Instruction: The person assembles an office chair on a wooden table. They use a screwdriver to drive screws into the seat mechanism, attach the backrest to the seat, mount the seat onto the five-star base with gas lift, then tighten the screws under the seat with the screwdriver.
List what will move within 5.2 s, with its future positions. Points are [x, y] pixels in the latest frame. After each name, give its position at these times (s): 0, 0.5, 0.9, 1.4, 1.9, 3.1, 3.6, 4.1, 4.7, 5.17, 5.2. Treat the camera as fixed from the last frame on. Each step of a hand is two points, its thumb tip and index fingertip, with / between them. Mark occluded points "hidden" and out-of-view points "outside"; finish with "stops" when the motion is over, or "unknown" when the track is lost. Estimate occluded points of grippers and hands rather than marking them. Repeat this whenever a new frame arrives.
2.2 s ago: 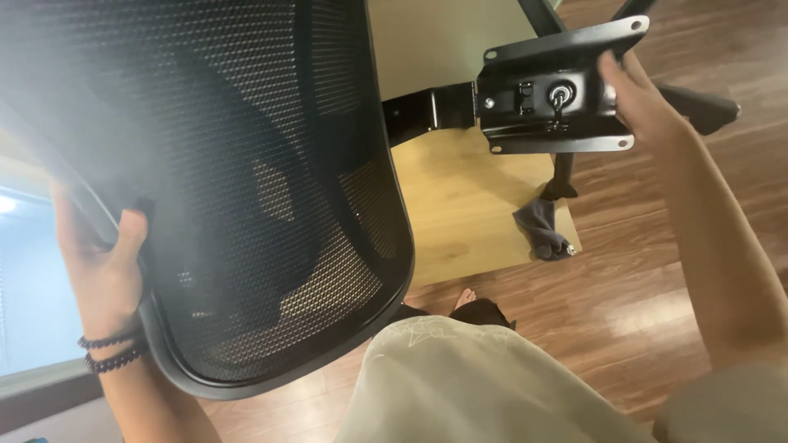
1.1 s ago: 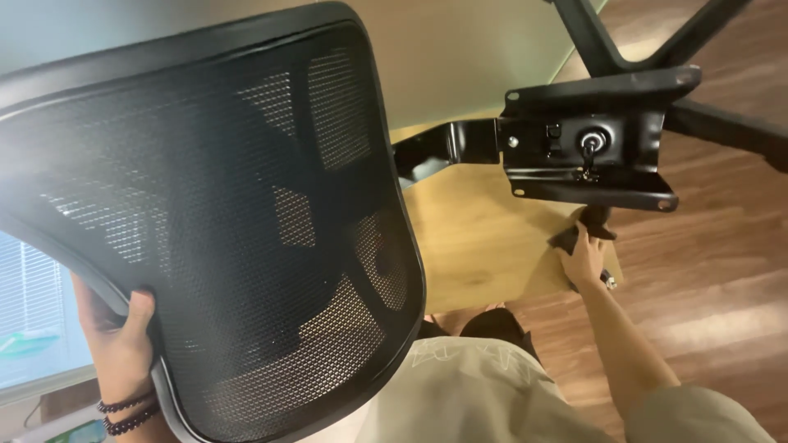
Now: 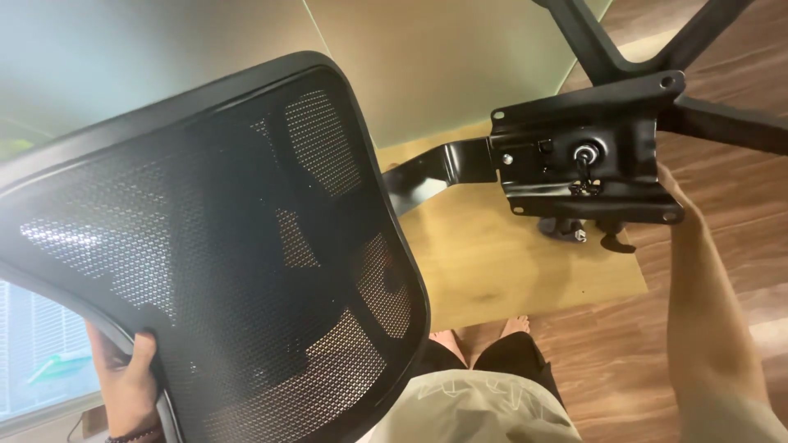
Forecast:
black chair frame with mesh backrest and star base: [536, 160] [525, 170] [520, 176] [548, 221] [573, 225] [588, 217] [579, 246] [581, 272] [571, 265] [570, 241] [571, 237]
left hand: [150, 330]/[98, 293] [165, 353]/[93, 307] [170, 357]/[106, 311] [176, 318]/[125, 269] [193, 231]/[154, 172] outside/[299, 17] [328, 22]/[317, 42] [340, 52]/[331, 71] [345, 64]/[332, 82] [357, 83]/[332, 71] [357, 84]/[332, 72]
right hand: [764, 150]/[754, 143] [723, 169]/[712, 163] [714, 218]/[703, 209] [701, 265]/[690, 253] [703, 282]/[690, 271] [676, 266]/[661, 258] [672, 326]/[653, 314] [690, 363]/[662, 343] [648, 349]/[640, 351] [665, 326]/[641, 319] [665, 325]/[641, 319]

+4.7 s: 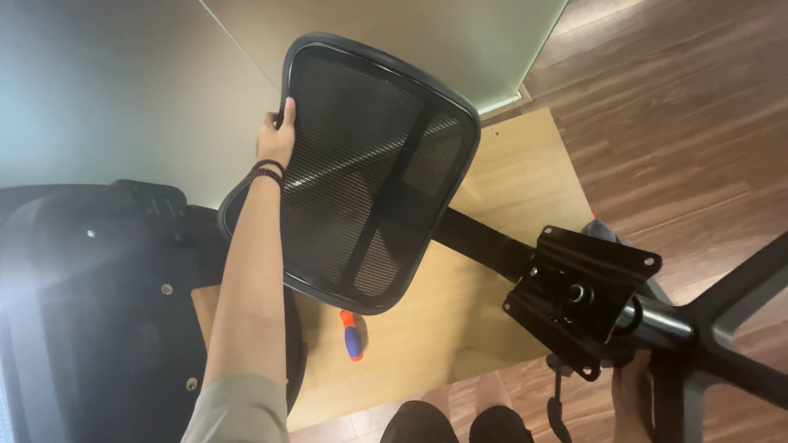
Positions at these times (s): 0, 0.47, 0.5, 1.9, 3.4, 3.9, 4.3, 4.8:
black chair frame with mesh backrest and star base: [554, 283] [550, 257] [550, 254] [520, 253] stops
left hand: [293, 100]/[281, 116] [310, 120]/[280, 107] [310, 121]/[280, 107] [359, 211]/[315, 157] [352, 202]/[322, 153] stops
right hand: [632, 347]/[624, 346] [644, 321]/[621, 314] [644, 320]/[621, 314] [597, 296]/[624, 301] [596, 295]/[611, 295] [605, 335]/[588, 318] [556, 297]/[555, 266] [593, 220]/[595, 169]

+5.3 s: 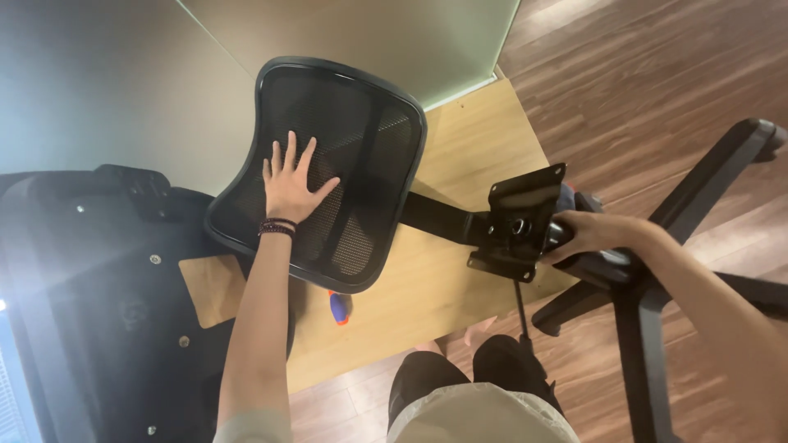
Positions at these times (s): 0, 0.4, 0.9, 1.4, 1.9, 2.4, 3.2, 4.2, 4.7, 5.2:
black chair frame with mesh backrest and star base: [507, 229] [507, 227] [501, 219] [501, 208] [508, 214] [501, 209] [504, 219] [465, 225] [453, 240] [447, 242]
left hand: [337, 182]/[311, 138] [343, 188]/[311, 158] [390, 230]/[377, 204] [534, 269]/[516, 233] [503, 232]/[508, 226] [485, 240]/[487, 233] [495, 252]/[493, 243] [434, 245]/[436, 237] [413, 259]/[421, 254] [410, 266]/[418, 258]
right hand: [548, 265]/[543, 232] [538, 258]/[531, 227] [525, 246]/[532, 223] [508, 233]/[521, 214] [499, 232]/[523, 211] [491, 239]/[516, 214] [676, 296]/[636, 268] [603, 376]/[568, 339] [582, 427]/[557, 360] [478, 276]/[486, 227]

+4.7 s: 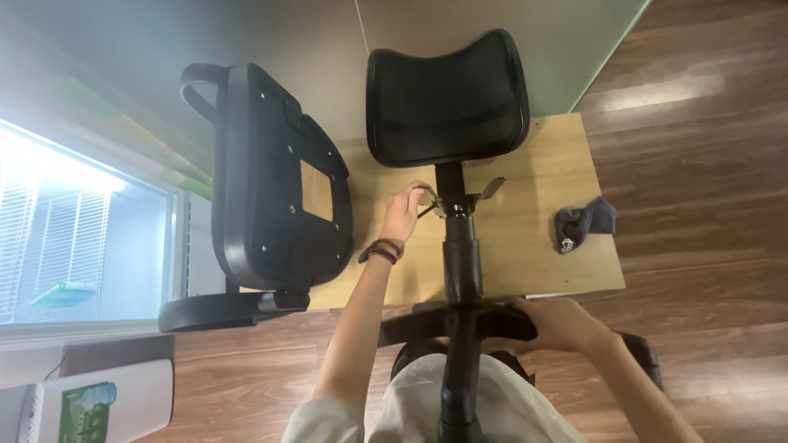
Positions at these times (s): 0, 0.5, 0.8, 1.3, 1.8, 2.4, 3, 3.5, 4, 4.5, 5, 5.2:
black chair seat with armrests: [278, 185] [278, 185] [278, 185] [278, 185] [278, 185] [273, 170] [262, 165] [255, 164] [253, 167] [238, 155] [305, 85] [389, 60]
left hand: [420, 184]/[427, 188] [416, 194]/[424, 193] [412, 193]/[419, 193] [416, 199]/[422, 198] [291, 204]/[218, 184] [281, 209]/[208, 205] [269, 229]/[213, 240] [263, 231]/[225, 250] [256, 235]/[223, 254] [255, 226]/[222, 245] [276, 188]/[213, 183] [312, 160]/[252, 138]
right hand: [514, 354]/[510, 303] [463, 201]/[479, 159] [473, 201]/[483, 164] [473, 201]/[480, 172] [474, 210]/[467, 173] [346, 171]/[335, 144] [261, 100]/[248, 76] [226, 67]/[239, 54] [219, 82]/[238, 72] [212, 66]/[222, 50] unknown

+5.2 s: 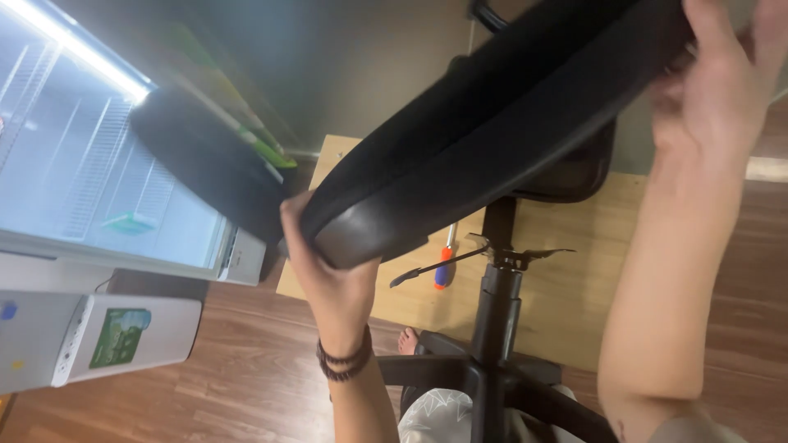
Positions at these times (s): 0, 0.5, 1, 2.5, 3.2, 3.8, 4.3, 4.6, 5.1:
black chair seat with armrests: [492, 135] [598, 189] [566, 221] [537, 229] [538, 227] [540, 232] [546, 235] stops
left hand: [378, 226]/[322, 193] [442, 221]/[421, 172] [437, 227]/[430, 180] [427, 228]/[422, 174] [451, 236]/[428, 172] [447, 231]/[435, 179] stops
right hand: [686, 1]/outside [785, 189]/outside [703, 243]/[745, 230] [617, 283]/[615, 208] [617, 270]/[626, 201] [618, 277]/[625, 207] [627, 287]/[635, 208] [636, 292]/[639, 200] [639, 292]/[635, 208]

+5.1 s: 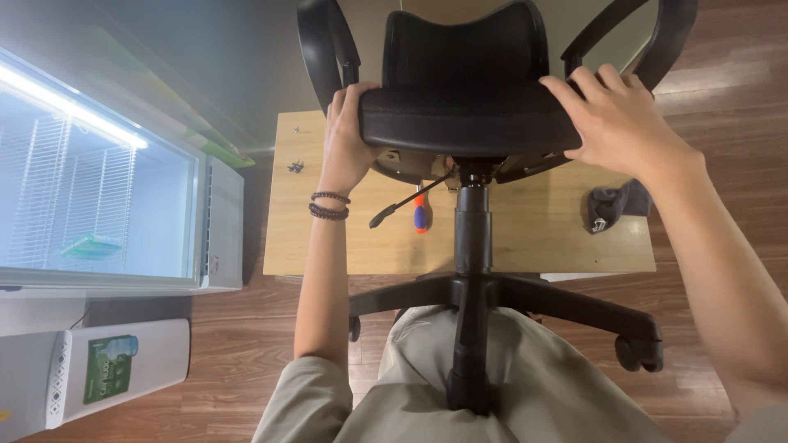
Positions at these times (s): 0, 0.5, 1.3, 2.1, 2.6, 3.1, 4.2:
black chair frame with mesh backrest and star base: [474, 172] [474, 172] [474, 172] [474, 172] [474, 173] [476, 174] [458, 197]
black chair seat with armrests: [483, 121] [486, 124] [492, 116] [494, 121] [499, 121] [498, 119] [481, 136]
left hand: [398, 142]/[376, 85] [401, 148]/[381, 93] [395, 150]/[376, 97] [468, 287]/[460, 281] [510, 302]/[500, 293] [475, 296]/[472, 299] [300, 166]/[293, 168]
right hand: [568, 154]/[548, 77] [567, 159]/[553, 82] [462, 162]/[467, 88] [492, 152]/[474, 94] [495, 148]/[481, 95] [499, 149]/[481, 95] [501, 158]/[482, 117]

